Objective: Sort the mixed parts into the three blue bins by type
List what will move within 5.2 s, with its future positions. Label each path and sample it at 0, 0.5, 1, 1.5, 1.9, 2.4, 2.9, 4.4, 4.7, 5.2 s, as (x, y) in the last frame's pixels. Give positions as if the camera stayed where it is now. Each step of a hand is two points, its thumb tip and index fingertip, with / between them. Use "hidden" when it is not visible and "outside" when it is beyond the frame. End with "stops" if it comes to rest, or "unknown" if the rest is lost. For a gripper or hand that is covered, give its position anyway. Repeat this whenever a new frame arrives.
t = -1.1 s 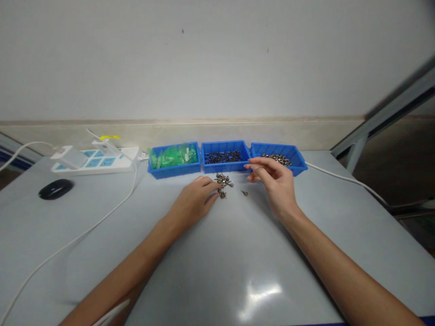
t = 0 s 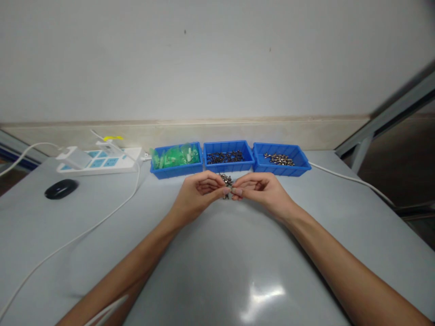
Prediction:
small silver screw: hidden (225, 199) (222, 188) (227, 189) (240, 176) hidden hidden hidden hidden hidden
small silver screw: hidden hidden (232, 206) (232, 206) (232, 206) (232, 206) (232, 206) (259, 160) hidden hidden
left hand: (232, 190)/(225, 187) (226, 200)/(230, 202) (220, 192)/(227, 188) (226, 192)/(225, 173) (227, 197)/(231, 187) (228, 203)/(234, 204) (240, 214)/(245, 209) (222, 189)/(228, 184) (216, 189)/(221, 190) (226, 187)/(223, 185)
right hand: (234, 191)/(233, 187) (265, 160)/(266, 155) (243, 174)/(241, 170) (231, 195)/(227, 190) (246, 172)/(242, 173) (262, 162)/(259, 156) (258, 163)/(255, 161) (260, 161)/(261, 155) (269, 160)/(271, 149) (243, 176)/(240, 171)

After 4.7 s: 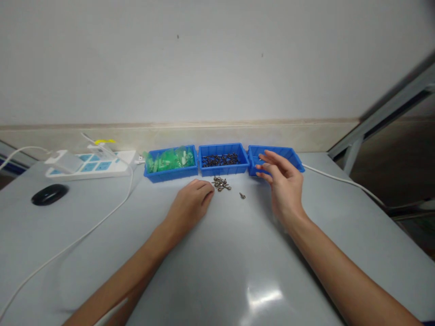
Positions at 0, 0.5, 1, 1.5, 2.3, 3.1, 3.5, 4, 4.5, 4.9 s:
small silver screw: (213, 188) (220, 187) (226, 190) (264, 160) hidden hidden hidden hidden hidden hidden
small silver screw: hidden hidden hidden (220, 187) (220, 183) (256, 164) hidden hidden hidden hidden
small silver screw: hidden hidden hidden hidden hidden hidden (216, 194) (219, 189) (239, 178) hidden
left hand: (212, 192)/(217, 193) (221, 190)/(218, 188) (228, 192)/(222, 192) (219, 196)/(225, 191) (223, 191)/(219, 179) (216, 194)/(225, 191) (214, 195)/(218, 196) (221, 194)/(213, 191) (224, 198)/(230, 193) (222, 201)/(223, 204)
right hand: (264, 163)/(266, 152) (238, 179)/(235, 174) (229, 195)/(226, 190) (269, 161)/(270, 153) (236, 187)/(230, 178) (259, 161)/(262, 157) (254, 164)/(253, 160) (231, 188)/(228, 182) (237, 179)/(240, 175) (257, 163)/(262, 154)

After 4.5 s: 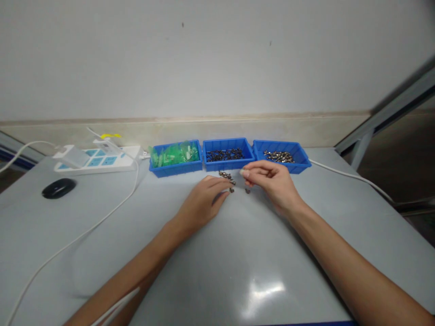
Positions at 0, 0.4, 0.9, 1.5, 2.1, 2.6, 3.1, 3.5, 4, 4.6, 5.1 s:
small silver screw: (247, 190) (247, 190) (247, 190) (246, 188) (245, 186) (234, 184) hidden hidden hidden hidden hidden
left hand: (229, 192)/(234, 188) (227, 196)/(227, 198) (223, 189)/(229, 188) (231, 190)/(224, 181) (225, 194)/(231, 180) (223, 189)/(228, 184) (221, 188)/(229, 181) (219, 188)/(224, 185) (221, 190)/(226, 186) (222, 191)/(223, 191) (227, 188)/(225, 177)
right hand: (242, 173)/(245, 170) (263, 157)/(268, 148) (244, 173)/(242, 168) (234, 188)/(232, 183) (246, 185)/(245, 179) (241, 190)/(240, 185) (240, 185)/(240, 180) (231, 194)/(223, 189) (243, 199)/(227, 195) (267, 158)/(267, 149) (233, 188)/(228, 183)

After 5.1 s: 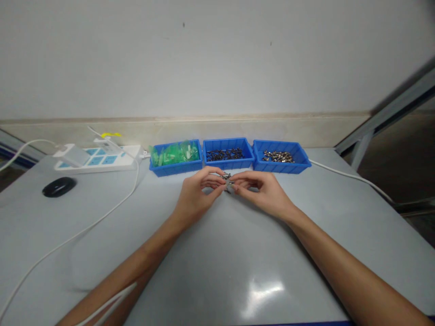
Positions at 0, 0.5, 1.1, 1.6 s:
left hand: (227, 187)/(225, 176) (228, 186)/(227, 179) (223, 193)/(228, 196) (230, 189)/(228, 181)
right hand: (232, 188)/(228, 182) (238, 179)/(237, 177) (258, 161)/(256, 153) (240, 174)/(237, 172)

